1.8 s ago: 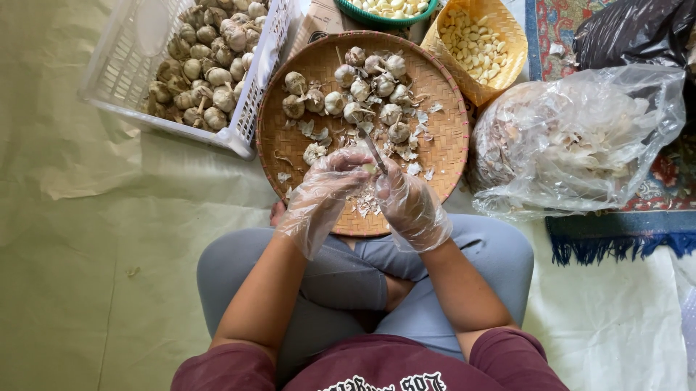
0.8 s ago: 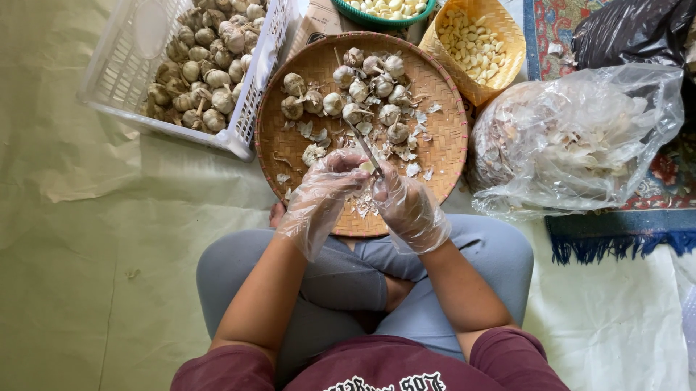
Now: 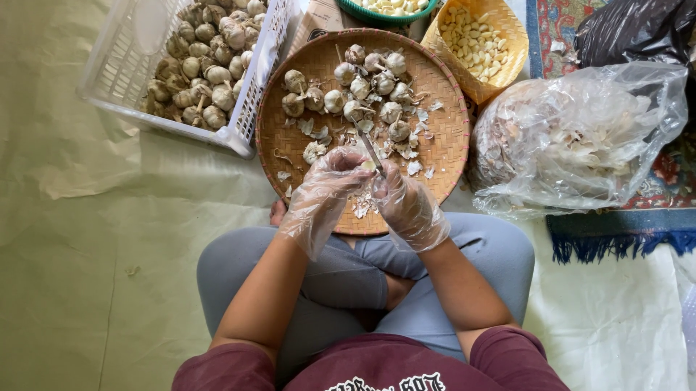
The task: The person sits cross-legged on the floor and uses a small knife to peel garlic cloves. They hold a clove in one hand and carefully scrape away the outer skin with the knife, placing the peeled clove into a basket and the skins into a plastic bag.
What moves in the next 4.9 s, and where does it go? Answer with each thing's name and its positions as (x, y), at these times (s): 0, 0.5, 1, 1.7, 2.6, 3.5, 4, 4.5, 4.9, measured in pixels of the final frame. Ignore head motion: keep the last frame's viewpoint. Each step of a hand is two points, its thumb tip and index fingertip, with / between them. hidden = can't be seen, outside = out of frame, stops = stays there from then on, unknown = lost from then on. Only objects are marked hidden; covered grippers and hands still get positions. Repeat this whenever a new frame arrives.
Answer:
small knife with black handle: (377, 164) (381, 164) (379, 171) (382, 164) (378, 166) (395, 155) (383, 164) (397, 162) (453, 145)
pale garlic clove: (369, 166) (372, 170) (370, 168) (371, 172) (371, 168) (367, 167) (368, 162) (378, 167) (424, 145)
left hand: (372, 175)/(365, 158) (375, 180)/(370, 164) (369, 178)/(366, 164) (377, 180)/(374, 166) (366, 176)/(370, 164) (367, 171)/(370, 161) (361, 174)/(367, 157) (347, 166)/(373, 155) (364, 169)/(365, 161)
right hand: (386, 186)/(389, 170) (386, 183)/(391, 162) (384, 181)/(384, 158) (384, 185)/(391, 166) (389, 190)/(393, 164) (396, 172)/(405, 159) (394, 182)/(390, 155) (378, 171)/(378, 164) (431, 151)/(433, 143)

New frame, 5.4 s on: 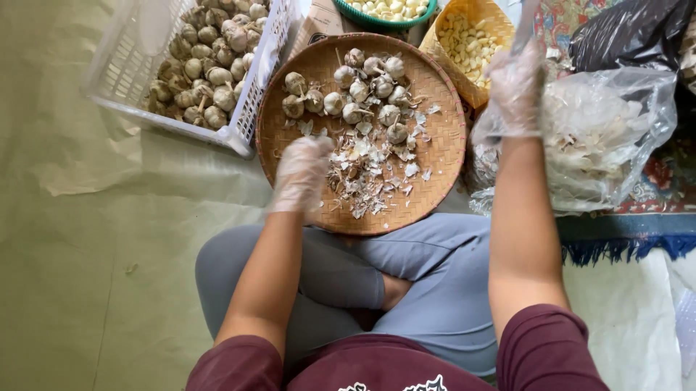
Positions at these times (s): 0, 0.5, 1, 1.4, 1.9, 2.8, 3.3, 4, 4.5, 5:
small knife with black handle: (522, 38) (463, 124) (394, 160) (393, 165) (393, 164) (383, 171) (389, 169) (388, 166) (387, 162) (395, 163)
garlic clove: hidden (357, 155) (378, 164) (378, 166) (378, 163) hidden hidden (379, 162) (380, 167) (383, 168)
left hand: (322, 140)/(330, 159) (354, 171)/(361, 169) (378, 167)/(376, 160) (371, 171)/(377, 160) (377, 168)/(373, 153) (383, 170)/(383, 172) (388, 177)/(397, 166) (372, 174)/(379, 150) (377, 173)/(383, 160) (381, 176)/(386, 161)
right hand: (507, 55)/(513, 42) (463, 109)/(457, 103) (397, 175)/(387, 165) (401, 187)/(400, 167) (405, 179)/(393, 176) (396, 195)/(397, 175) (391, 186)/(387, 170) (390, 186)/(390, 171) (387, 191)/(393, 166) (396, 184)/(393, 168)

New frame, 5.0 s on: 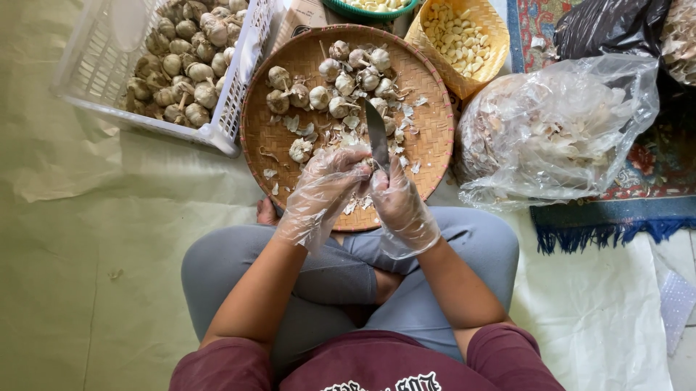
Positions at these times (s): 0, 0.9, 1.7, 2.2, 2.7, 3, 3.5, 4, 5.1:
small knife with black handle: (382, 157) (391, 163) (389, 162) (393, 163) (391, 164) (396, 163) (395, 163) (397, 162) (371, 165)
left hand: (368, 170)/(372, 155) (374, 170)/(371, 160) (363, 164)/(361, 159) (365, 167)/(362, 165) (364, 168)/(362, 168) (366, 169)/(367, 168) (377, 175)/(373, 168) (368, 177)/(370, 173) (358, 163)/(362, 157)
right hand: (384, 179)/(381, 163) (385, 173)/(378, 170) (367, 174)/(370, 170) (376, 172)/(379, 170) (376, 180)/(377, 176) (423, 201)/(389, 190) (380, 180)/(379, 174) (375, 172)/(375, 170) (388, 180)/(380, 166)

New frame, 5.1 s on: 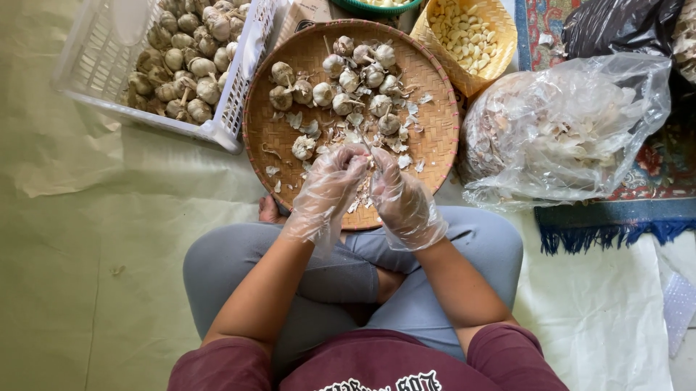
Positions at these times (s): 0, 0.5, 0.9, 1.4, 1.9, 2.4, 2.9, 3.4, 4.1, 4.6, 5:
small knife with black handle: (374, 162) (373, 160) (377, 160) (387, 159) (393, 154) (382, 162) (412, 148) (378, 162) (396, 150) (393, 160) (540, 110)
garlic clove: (369, 161) (370, 160) (371, 160) (374, 161) (376, 162) (378, 166) (373, 159) (368, 160) (373, 162) (378, 161) (522, 93)
left hand: (362, 159)/(365, 154) (371, 157)/(372, 159) (376, 161)/(374, 163) (383, 173)/(378, 175) (360, 185)/(364, 172) (380, 170)/(381, 160) (379, 167)/(378, 164) (366, 165)/(367, 157) (363, 170)/(368, 156) (355, 158)/(369, 156) (362, 161)/(370, 133)
right hand: (391, 177)/(383, 163) (387, 174)/(378, 162) (386, 173)/(377, 156) (389, 176)/(384, 159) (399, 179)/(392, 165) (384, 176)/(395, 166) (410, 167)/(407, 154) (387, 174)/(380, 148) (395, 169)/(392, 159) (379, 159)/(387, 140) (501, 90)/(527, 79)

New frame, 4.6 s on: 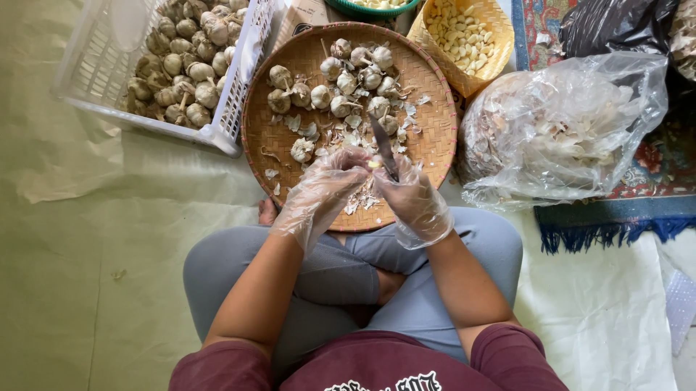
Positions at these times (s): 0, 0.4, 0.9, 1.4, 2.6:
small knife with black handle: (389, 163) (534, 111) (425, 95) (366, 163) (375, 163)
garlic clove: (374, 164) (516, 95) hidden hidden hidden
left hand: (351, 161)/(366, 158) (358, 164)/(366, 136) (362, 169)/(363, 153) (351, 174)/(358, 165) (371, 162)/(370, 161)
right hand: (375, 162)/(383, 143) (495, 91)/(520, 80) (421, 94)/(414, 87) (378, 174)/(370, 154) (378, 177)/(371, 154)

